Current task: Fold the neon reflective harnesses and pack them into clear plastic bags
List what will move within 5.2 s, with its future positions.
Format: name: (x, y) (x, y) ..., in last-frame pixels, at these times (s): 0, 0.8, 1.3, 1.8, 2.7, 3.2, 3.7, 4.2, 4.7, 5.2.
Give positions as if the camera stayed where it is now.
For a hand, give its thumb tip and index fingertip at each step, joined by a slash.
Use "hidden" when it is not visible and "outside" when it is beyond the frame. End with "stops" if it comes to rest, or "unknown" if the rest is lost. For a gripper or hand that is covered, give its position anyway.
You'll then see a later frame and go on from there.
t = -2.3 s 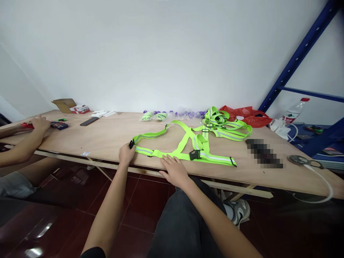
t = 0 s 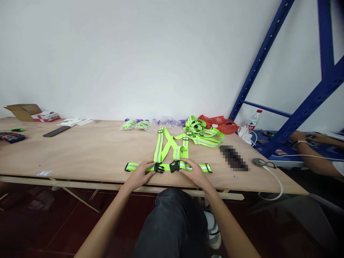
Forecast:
left hand: (156, 171)/(159, 162) (166, 165)/(166, 158) (159, 157)/(159, 152) (167, 164)/(166, 157) (169, 166)/(169, 160) (170, 167)/(169, 160) (170, 167)/(169, 160) (171, 167)/(169, 160) (170, 169)/(169, 155) (143, 173)/(142, 160)
right hand: (181, 169)/(180, 158) (186, 162)/(187, 155) (185, 164)/(186, 157) (186, 162)/(187, 155) (186, 164)/(186, 156) (185, 165)/(185, 157) (183, 165)/(184, 158) (182, 166)/(183, 158) (181, 167)/(183, 157) (213, 168)/(211, 157)

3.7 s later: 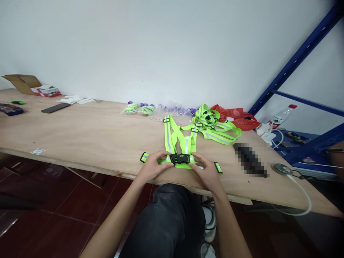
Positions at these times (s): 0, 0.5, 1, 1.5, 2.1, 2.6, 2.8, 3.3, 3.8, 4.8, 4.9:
neon green reflective harness with black buckle: (180, 145) (180, 145) (180, 144) (180, 146) (180, 147) (181, 146) (183, 147) (180, 152) stops
left hand: (174, 163)/(173, 154) (174, 163)/(172, 154) (174, 165)/(173, 149) (142, 166)/(142, 150) (144, 157)/(143, 147) (141, 150)/(141, 144) (143, 161)/(144, 153) (139, 169)/(143, 159) (138, 171)/(142, 162) (177, 193)/(188, 181) (177, 194)/(187, 181)
right hand: (189, 162)/(190, 153) (188, 163)/(189, 153) (187, 164)/(189, 152) (225, 170)/(223, 156) (218, 174)/(214, 163) (230, 165)/(226, 157) (238, 163)/(232, 154) (228, 181)/(224, 173) (229, 187)/(223, 180) (209, 148)/(214, 156) (202, 140)/(206, 145)

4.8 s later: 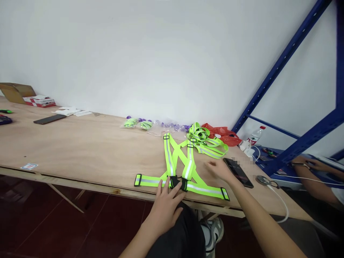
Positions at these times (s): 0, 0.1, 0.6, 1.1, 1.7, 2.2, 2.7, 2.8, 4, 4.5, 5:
left hand: (179, 207)/(188, 193) (179, 208)/(188, 194) (179, 211)/(188, 195) (178, 210)/(186, 194) (177, 203)/(183, 183) (173, 206)/(183, 188) (177, 206)/(183, 189) (176, 205)/(183, 189) (182, 185)/(185, 172) (185, 187)/(186, 172) (185, 189)/(184, 175)
right hand: (204, 162)/(209, 169) (198, 154)/(201, 159) (189, 143)/(192, 143) (183, 135)/(186, 135) (185, 140)/(184, 138) (179, 138)/(177, 135) unknown

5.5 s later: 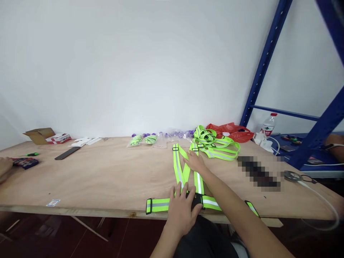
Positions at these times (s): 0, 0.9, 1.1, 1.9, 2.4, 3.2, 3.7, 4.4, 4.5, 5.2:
left hand: (201, 203)/(196, 187) (141, 210)/(142, 199) (144, 204)/(145, 199) (164, 199)/(160, 190) (158, 205)/(153, 207) (156, 197)/(153, 204) (156, 198)/(152, 203) (156, 193)/(149, 202) (156, 192)/(149, 202) (158, 193)/(152, 204)

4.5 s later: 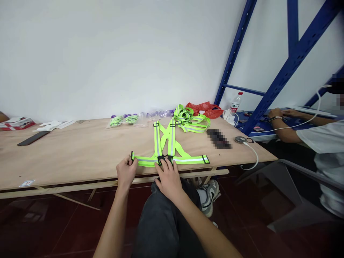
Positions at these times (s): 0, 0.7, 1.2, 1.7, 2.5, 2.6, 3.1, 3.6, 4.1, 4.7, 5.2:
left hand: (135, 159)/(128, 166) (137, 160)/(131, 169) (138, 162)/(132, 170) (138, 161)/(134, 168) (148, 154)/(142, 161) (155, 153)/(150, 159) (175, 160)/(172, 162) (175, 165)/(173, 159) (172, 162)/(172, 159) (171, 162)/(170, 157) (172, 163)/(171, 153)
right hand: (156, 178)/(155, 162) (147, 178)/(148, 160) (142, 179)/(150, 161) (147, 174)/(148, 162) (146, 179)/(149, 164) (146, 180)/(149, 165) (147, 180)/(151, 168) (154, 177)/(152, 169) (179, 159)/(175, 153) (172, 157)/(169, 152) (171, 159)/(169, 152)

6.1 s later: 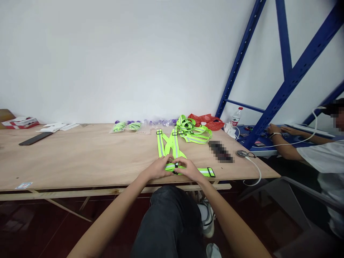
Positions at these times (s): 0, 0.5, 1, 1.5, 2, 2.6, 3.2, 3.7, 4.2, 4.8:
left hand: (173, 174)/(175, 161) (172, 174)/(175, 161) (173, 174)/(175, 164) (174, 174)/(174, 168) (174, 173)/(174, 168) (174, 173)/(173, 169) (174, 171)/(174, 166) (174, 171)/(180, 167) (177, 181)/(181, 167) (178, 188)/(183, 168)
right hand: (174, 169)/(172, 163) (173, 170)/(170, 163) (177, 170)/(174, 165) (179, 172)/(177, 167) (179, 170)/(173, 168) (177, 170)/(171, 170) (178, 172)/(174, 165) (181, 172)/(177, 170) (183, 173)/(179, 171) (184, 178)/(182, 170)

